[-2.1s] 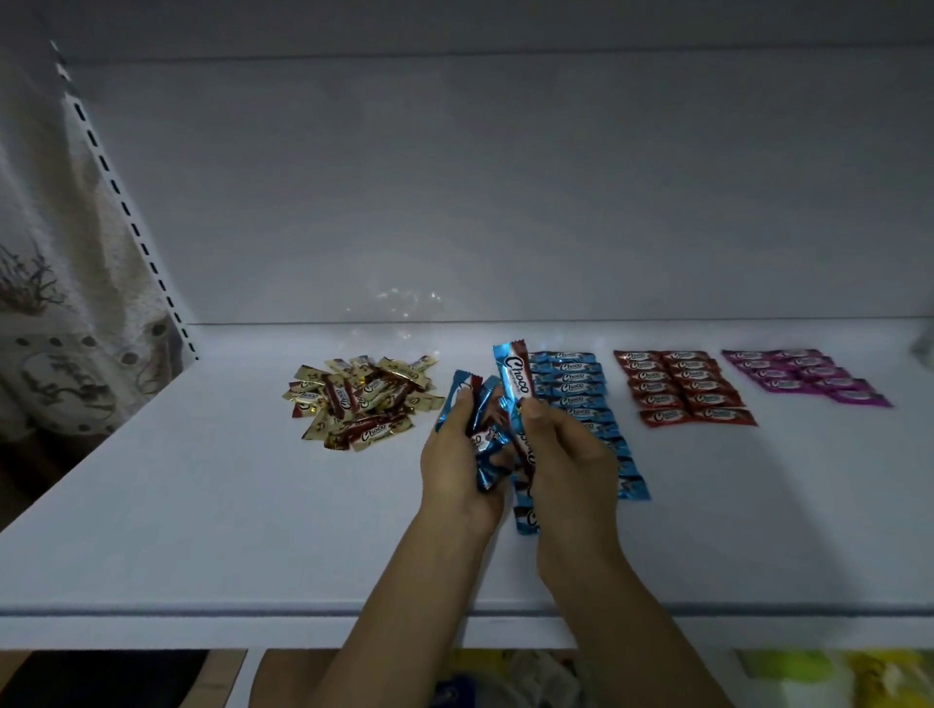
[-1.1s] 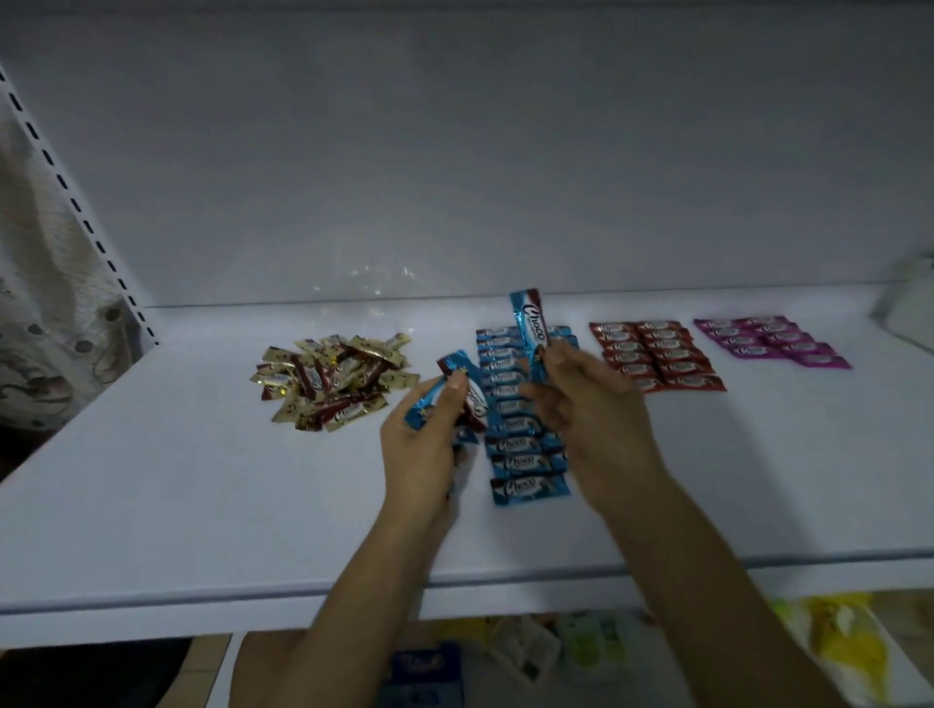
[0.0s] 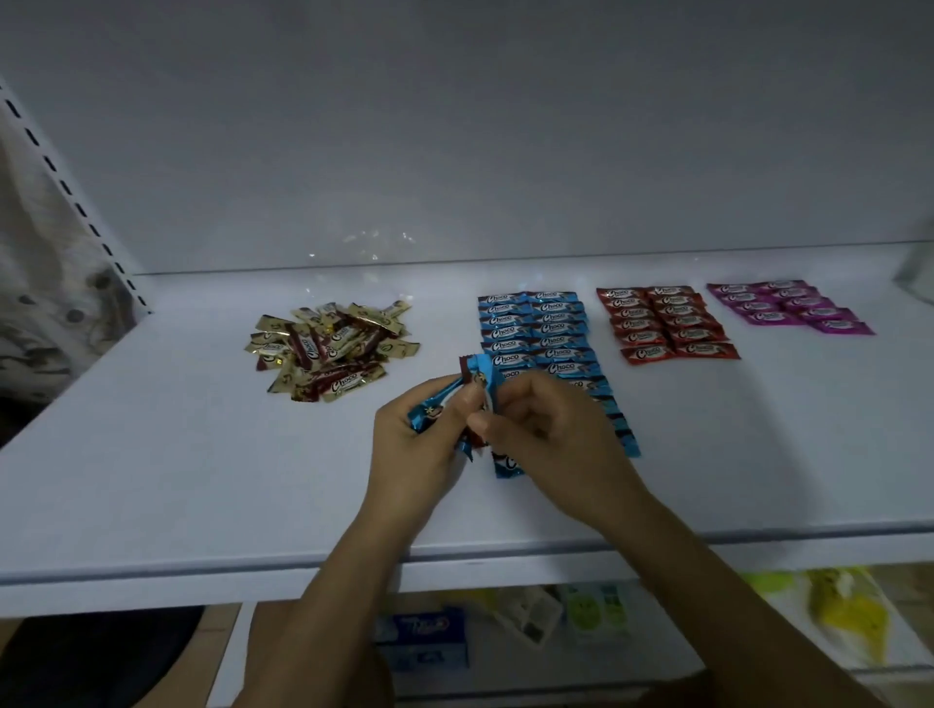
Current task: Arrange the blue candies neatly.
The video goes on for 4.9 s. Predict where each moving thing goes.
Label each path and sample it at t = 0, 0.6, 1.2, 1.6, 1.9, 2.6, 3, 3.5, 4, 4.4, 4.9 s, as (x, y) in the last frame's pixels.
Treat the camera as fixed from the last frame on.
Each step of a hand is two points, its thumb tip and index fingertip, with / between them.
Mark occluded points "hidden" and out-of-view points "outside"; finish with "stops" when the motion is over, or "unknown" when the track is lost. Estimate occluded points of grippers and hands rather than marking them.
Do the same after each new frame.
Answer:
blue Choco candy: (480, 391) (547, 460) (563, 482) (538, 491) (536, 485) hidden hidden hidden (543, 481) stops
blue Choco candy: hidden hidden hidden hidden hidden (590, 486) (615, 474) (607, 496) (667, 461) (616, 467) (603, 476)
handful of blue candies: (445, 409) (445, 406) (444, 406) (447, 409) (450, 409) (516, 504) (520, 500) (509, 497) (481, 483) (538, 503) (532, 497)
left hand: (473, 387)/(488, 373) (463, 381)/(478, 376) (466, 381)/(479, 374) (469, 385)/(484, 379) (476, 386)/(491, 378) (555, 469)/(574, 454) (562, 483)/(570, 449) (552, 472)/(562, 444) (516, 461)/(525, 439) (554, 518)/(559, 483) (554, 508)/(555, 471)
right hand: (469, 413)/(483, 409) (563, 463)/(558, 446) (542, 453)/(528, 433) (510, 472)/(501, 452) (547, 530)/(525, 503) (603, 479)/(578, 470) (648, 473)/(612, 481) (594, 504)/(628, 466) (661, 448)/(668, 418) (593, 453)/(582, 452) (584, 460)/(589, 435)

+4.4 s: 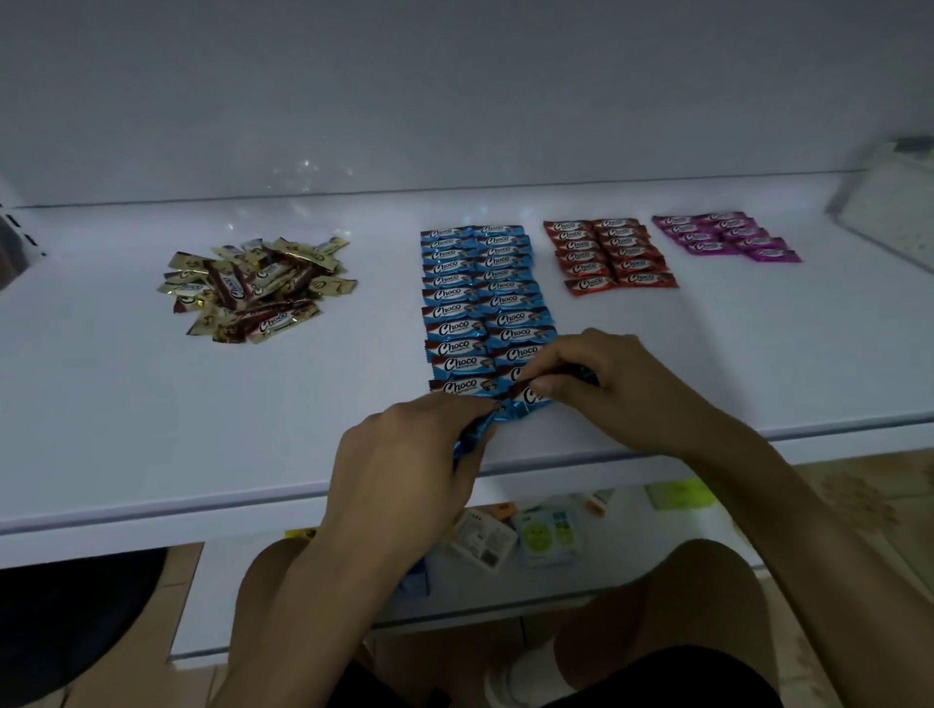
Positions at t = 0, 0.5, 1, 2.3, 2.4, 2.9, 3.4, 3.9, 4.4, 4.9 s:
blue Choco candy: hidden hidden (495, 392) (478, 437) (481, 434) hidden hidden hidden hidden (495, 432)
blue Choco candy: hidden hidden hidden hidden hidden hidden (543, 380) (576, 424) (569, 436) (563, 429)
handful of blue candies: (473, 428) (466, 422) (443, 434) (407, 438) (399, 429) (475, 403) (476, 389) (460, 407) (495, 450) (450, 460)
left hand: (487, 441)/(493, 408) (487, 431)/(489, 396) (511, 399)/(518, 371) (441, 419)/(430, 411) (434, 400)/(432, 394) (469, 325)/(510, 318) (468, 360)/(494, 335) (470, 365)/(482, 354) (540, 410)/(550, 402) (504, 430)/(504, 439)
right hand: (529, 378)/(518, 378) (520, 385)/(525, 361) (546, 369)/(531, 400) (468, 428)/(494, 405) (471, 422)/(495, 408) (468, 440)/(482, 376) (571, 355)/(530, 385) (583, 379)/(561, 394) (560, 407)/(546, 390) (556, 439)/(543, 405)

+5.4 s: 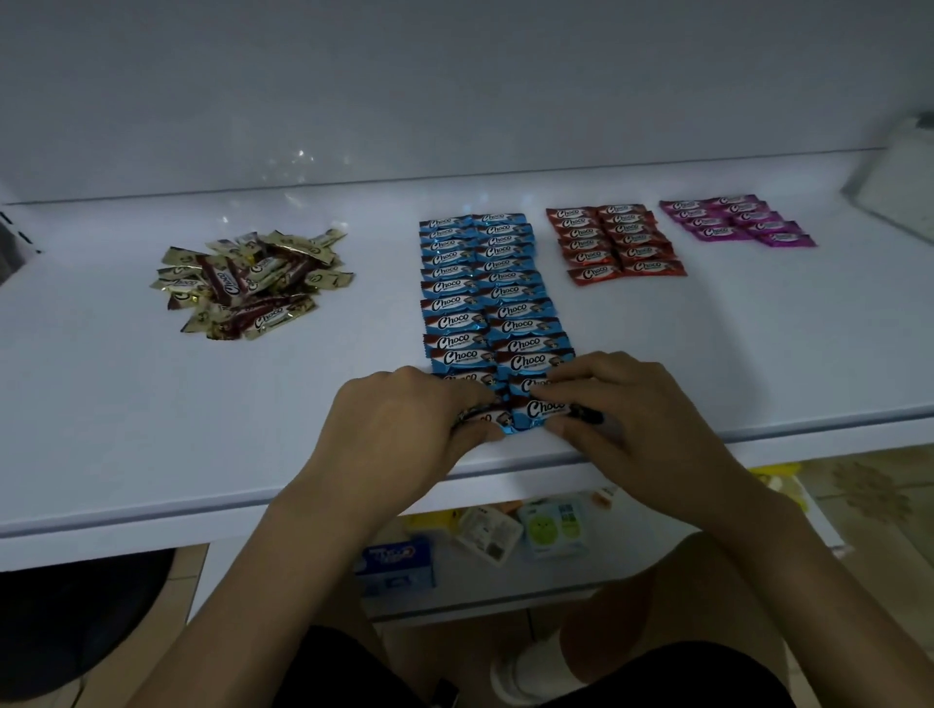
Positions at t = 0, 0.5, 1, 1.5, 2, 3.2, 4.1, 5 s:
blue Choco candy: hidden hidden hidden (398, 373) (416, 374) (466, 430) (482, 434) (488, 436)
blue Choco candy: hidden hidden hidden hidden (454, 405) (549, 460) (594, 402) (574, 423)
handful of blue candies: (446, 426) (444, 394) (442, 365) (424, 379) hidden hidden hidden hidden
left hand: (505, 429)/(495, 400) (501, 420)/(494, 383) (472, 326)/(482, 332) (395, 321)/(443, 282) (407, 337)/(477, 298) (443, 417)/(431, 413) (498, 464)/(490, 440) (486, 455)/(481, 418)
right hand: (550, 418)/(532, 384) (548, 407)/(531, 371) (557, 387)/(541, 365) (422, 415)/(444, 365) (452, 410)/(458, 404) (551, 410)/(546, 413) (626, 393)/(623, 381) (579, 425)/(594, 381)

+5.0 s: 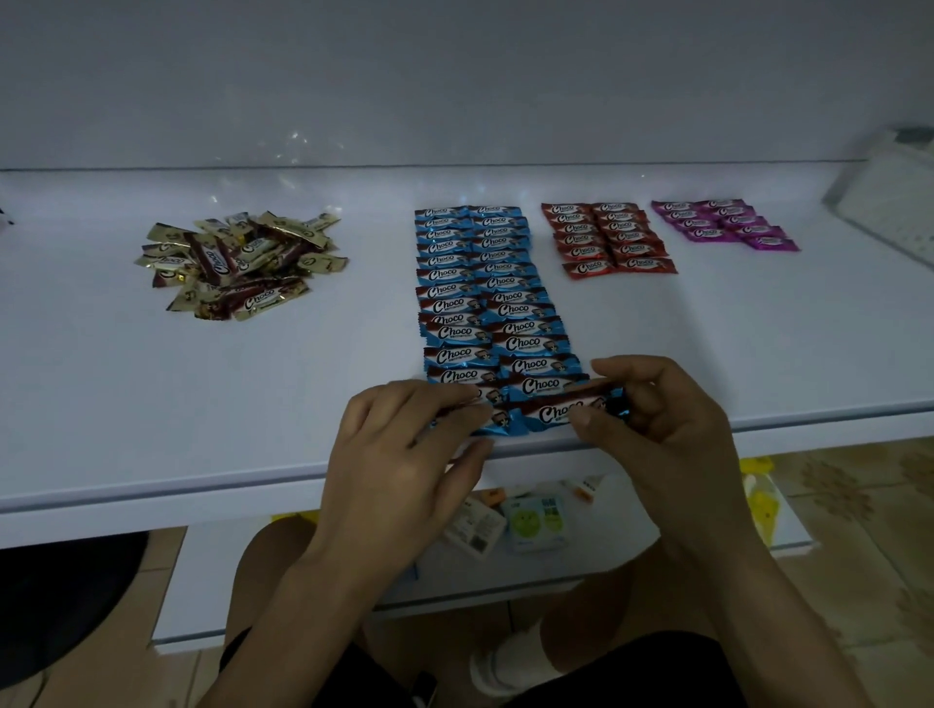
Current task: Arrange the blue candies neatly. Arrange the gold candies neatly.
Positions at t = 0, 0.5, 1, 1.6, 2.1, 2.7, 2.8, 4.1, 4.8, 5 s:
left hand: (482, 441)/(477, 404) (477, 443)/(475, 413) (477, 437)/(473, 406) (484, 433)/(470, 392) (492, 430)/(465, 375) (247, 360)/(230, 296) (223, 345)/(208, 287) (211, 343)/(192, 280) (226, 331)/(198, 224) (224, 319)/(201, 211)
right hand: (577, 411)/(592, 368) (558, 400)/(577, 352) (558, 406)/(579, 368) (555, 415)/(582, 371) (528, 410)/(559, 348) (247, 351)/(255, 298) (230, 323)/(253, 272) (255, 315)/(286, 265) (227, 206)/(297, 204) (221, 223)/(250, 225)

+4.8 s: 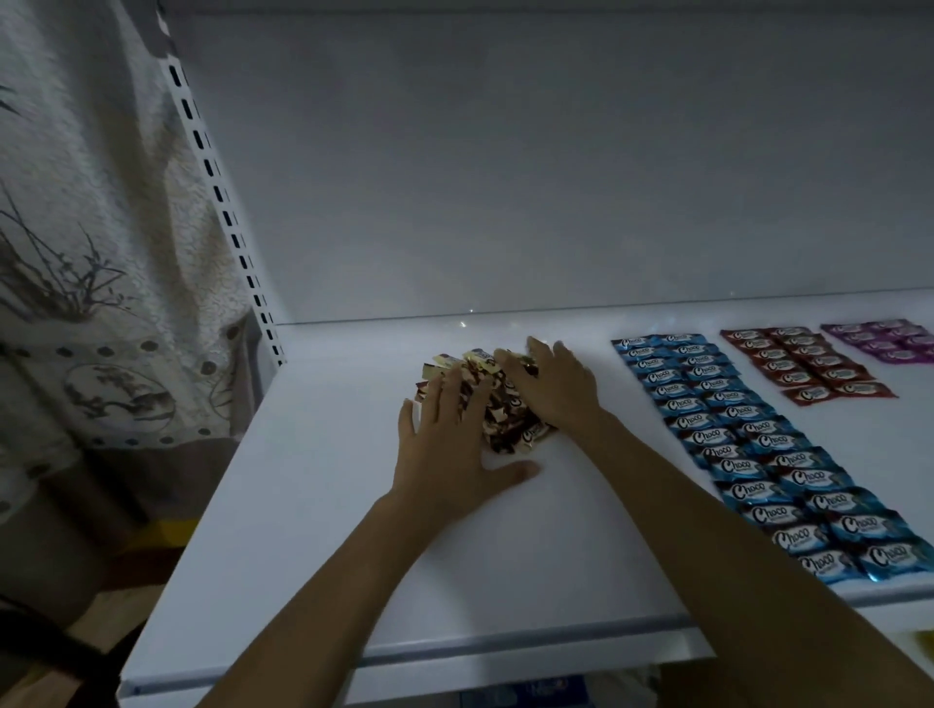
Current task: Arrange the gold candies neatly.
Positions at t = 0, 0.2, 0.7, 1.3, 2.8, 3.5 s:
bunch of gold candies: (489, 397) (481, 401) (448, 407) (447, 394) (419, 371) (453, 355)
left hand: (544, 469)/(484, 369) (532, 456)/(477, 357) (495, 454)/(466, 380) (464, 402)/(466, 380) (406, 325)/(404, 358) unknown
right hand: (497, 351)/(526, 342) (482, 364)/(486, 361) (476, 375)/(462, 387) (497, 360)/(475, 378) (455, 375)/(425, 363) (478, 316)/(464, 315)

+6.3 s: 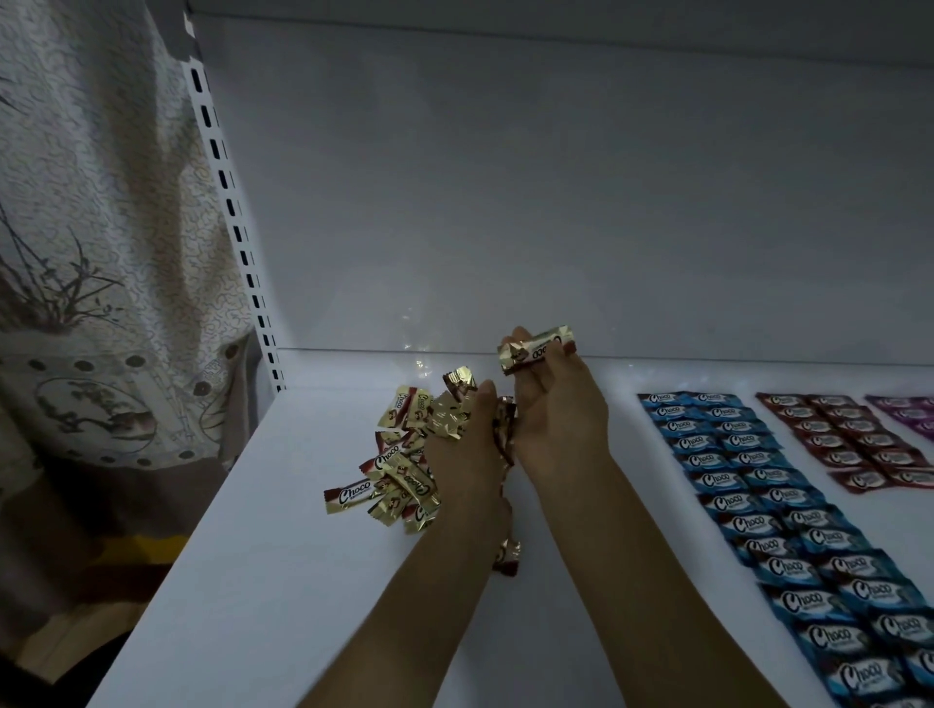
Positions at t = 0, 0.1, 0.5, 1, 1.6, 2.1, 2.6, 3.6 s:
bunch of gold candies: hidden (458, 414) (448, 419) (443, 420) (426, 412) (425, 408) (425, 410) (452, 415)
gold Choco candy: hidden (552, 355) (554, 464) (574, 429) (588, 392) stops
gold Choco candy: hidden hidden hidden hidden hidden hidden (539, 431) (542, 396)

